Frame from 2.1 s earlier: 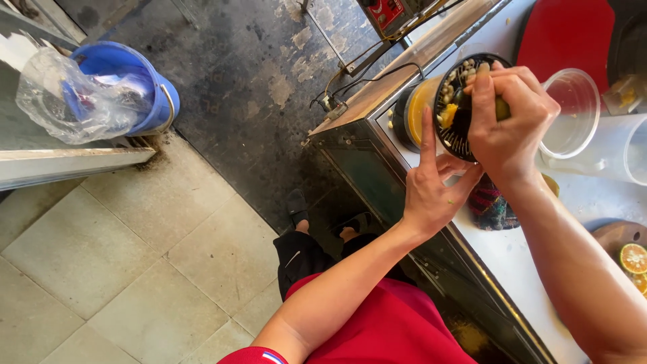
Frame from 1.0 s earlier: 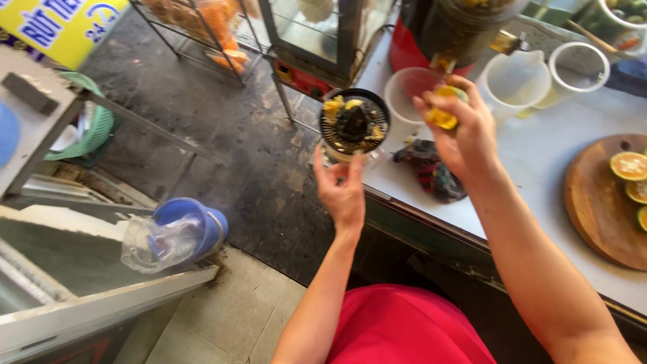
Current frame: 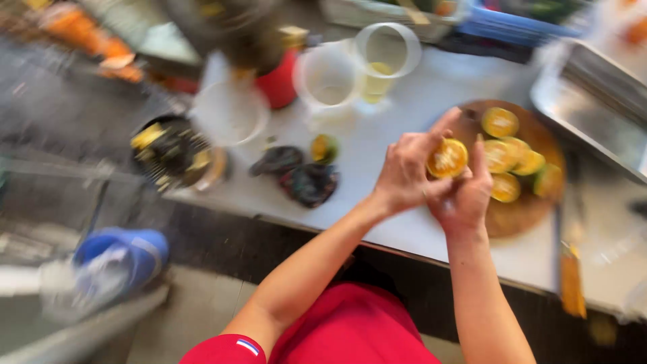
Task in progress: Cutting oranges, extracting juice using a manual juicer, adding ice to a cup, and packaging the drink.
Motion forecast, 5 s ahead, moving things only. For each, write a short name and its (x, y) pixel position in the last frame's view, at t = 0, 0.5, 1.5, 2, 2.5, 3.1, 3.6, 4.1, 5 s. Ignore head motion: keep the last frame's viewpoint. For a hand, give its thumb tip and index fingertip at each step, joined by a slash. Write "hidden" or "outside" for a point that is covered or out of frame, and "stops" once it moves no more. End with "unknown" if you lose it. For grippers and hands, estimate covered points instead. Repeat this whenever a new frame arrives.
green-skinned orange half: (447, 159) (196, 145) (219, 135) (212, 138) (200, 140) (204, 141) (204, 137) (225, 108) (315, 141)
left hand: (447, 178)/(449, 112) (218, 199)/(174, 201) (224, 180)/(169, 182) (221, 181)/(167, 182) (221, 179)/(167, 178) (221, 180)/(164, 181) (230, 177)/(176, 171) (231, 175)/(175, 172) (509, 173)/(508, 127)
right hand: (477, 145)/(443, 132) (145, 170)/(143, 154) (156, 148)/(169, 152) (154, 148)/(161, 151) (140, 148)/(156, 155) (155, 147)/(165, 151) (155, 139)/(168, 143) (185, 101)/(193, 105) (542, 170)/(533, 162)

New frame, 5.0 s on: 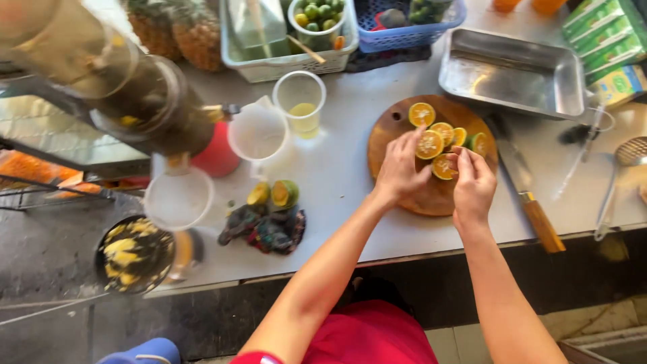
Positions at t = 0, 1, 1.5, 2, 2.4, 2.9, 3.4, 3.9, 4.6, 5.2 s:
green-skinned orange half: (429, 145) (72, 285) (83, 261) (86, 258) (83, 252) (90, 249) (86, 250) (99, 241) (108, 198) (271, 183)
left hand: (431, 165)/(415, 125) (175, 257)/(127, 277) (174, 251)/(118, 271) (177, 247)/(123, 262) (177, 244)/(129, 260) (179, 242)/(126, 260) (177, 242)/(122, 259) (184, 237)/(129, 249) (160, 237)/(101, 255) (282, 223)/(272, 210)
right hand: (457, 154)/(449, 148) (96, 274)/(88, 258) (99, 239)/(110, 237) (104, 233)/(118, 232) (102, 227)/(117, 230) (106, 223)/(120, 227) (99, 225)/(113, 229) (97, 228)/(105, 229) (83, 209)/(96, 204) (278, 162)/(282, 152)

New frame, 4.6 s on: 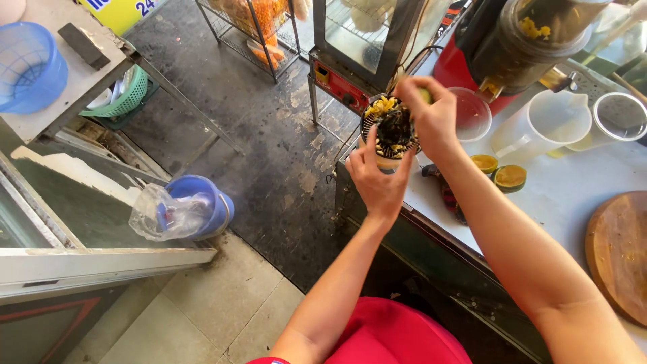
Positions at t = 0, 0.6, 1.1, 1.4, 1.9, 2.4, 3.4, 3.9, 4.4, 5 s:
green-skinned orange half: (422, 96) (488, 180) (500, 163) stops
green-skinned orange half: hidden outside outside (603, 233) (388, 126) (383, 119) (386, 113) (388, 115) (393, 115) (421, 100)
left hand: (412, 152)/(368, 131) (527, 220)/(533, 204) outside (576, 254)/(579, 219) (410, 165)/(353, 151) (408, 160)/(355, 143) (412, 157)/(359, 141) (413, 158)/(360, 140) (415, 157)/(364, 139) (419, 160)/(385, 133)
right hand: (396, 91)/(396, 93) (536, 168)/(543, 163) outside (590, 214)/(564, 208) (368, 125)/(377, 117) (375, 108)/(381, 113) (375, 101)/(376, 111) (374, 101)/(373, 107) (379, 103)/(379, 108) (418, 78)/(412, 86)

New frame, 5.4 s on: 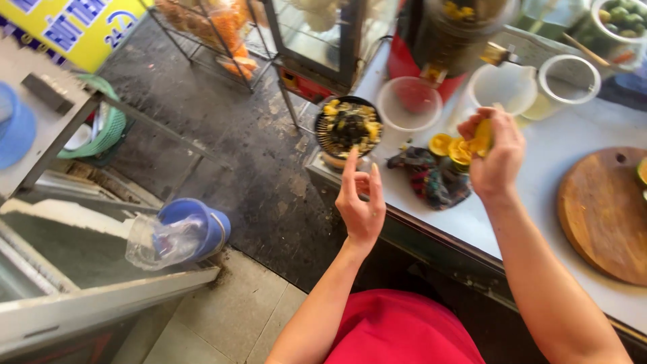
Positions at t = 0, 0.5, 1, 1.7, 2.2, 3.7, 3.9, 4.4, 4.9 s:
green-skinned orange half: (482, 136) (455, 152) (455, 152) (455, 152) (455, 152) (455, 152) (455, 152) (455, 152) hidden
green-skinned orange half: (643, 170) (643, 170) (575, 176) (340, 136) (346, 137) (351, 134) (350, 130) (352, 128) (467, 104)
left hand: (380, 170)/(357, 149) (619, 190)/(646, 154) (589, 196)/(606, 143) (361, 165)/(309, 158) (374, 176)/(324, 165) (377, 171)/(326, 157) (377, 167)/(325, 152) (381, 161)/(328, 149) (374, 168)/(329, 149)
right hand: (492, 109)/(476, 114) outside (616, 156)/(579, 144) (313, 131)/(318, 131) (326, 134)/(335, 137) (332, 127)/(340, 132) (331, 121)/(338, 125) (336, 119)/(341, 121) (465, 98)/(469, 84)

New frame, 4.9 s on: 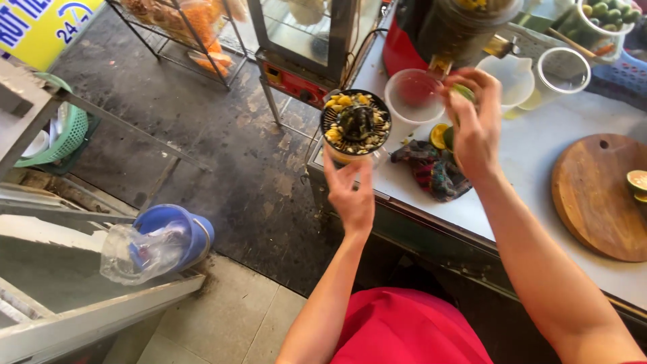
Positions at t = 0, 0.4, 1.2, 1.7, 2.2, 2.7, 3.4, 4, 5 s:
green-skinned orange half: (461, 96) (480, 156) stops
green-skinned orange half: (638, 181) (638, 181) (529, 180) (363, 133) (380, 118) (379, 119) (373, 122) (377, 117) (410, 96)
left hand: (371, 164)/(325, 147) (521, 202)/(521, 185) (546, 208)/(551, 164) (390, 169)/(336, 167) (390, 164)/(340, 162) (391, 164)/(341, 162) (390, 163)/(339, 161) (391, 164)/(340, 159) (398, 164)/(344, 154)
right hand: (459, 91)/(461, 77) (522, 174)/(535, 161) (562, 151)/(529, 149) (338, 142)/(343, 130) (350, 124)/(351, 127) (350, 121)/(348, 127) (342, 121)/(341, 125) (350, 118)/(346, 124) (409, 71)/(397, 80)

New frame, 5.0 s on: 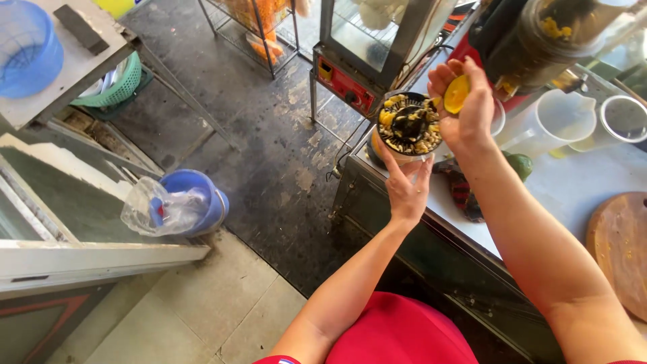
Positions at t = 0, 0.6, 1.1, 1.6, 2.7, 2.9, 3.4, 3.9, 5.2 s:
green-skinned orange half: (457, 94) (500, 176) (480, 222) hidden hidden hidden hidden hidden hidden
green-skinned orange half: outside outside outside (574, 154) (401, 97) (394, 98) (396, 93) (399, 90) (526, 104)
dark patterned cloth: (462, 190) (462, 190) (462, 190) (477, 189) (476, 198) stops
left hand: (429, 160)/(375, 139) (540, 224)/(539, 205) (642, 277)/outside (503, 190)/(492, 172) (430, 151)/(375, 129) (430, 152)/(377, 128) (432, 148)/(379, 126) (432, 147)/(379, 125) (438, 152)/(382, 129)
right hand: (467, 64)/(452, 71) (530, 180)/(545, 170) outside (556, 137)/(533, 128) (399, 94)/(401, 98) (395, 95)/(398, 98) (399, 88)/(400, 95) (400, 85)/(400, 92) (545, 81)/(530, 80)

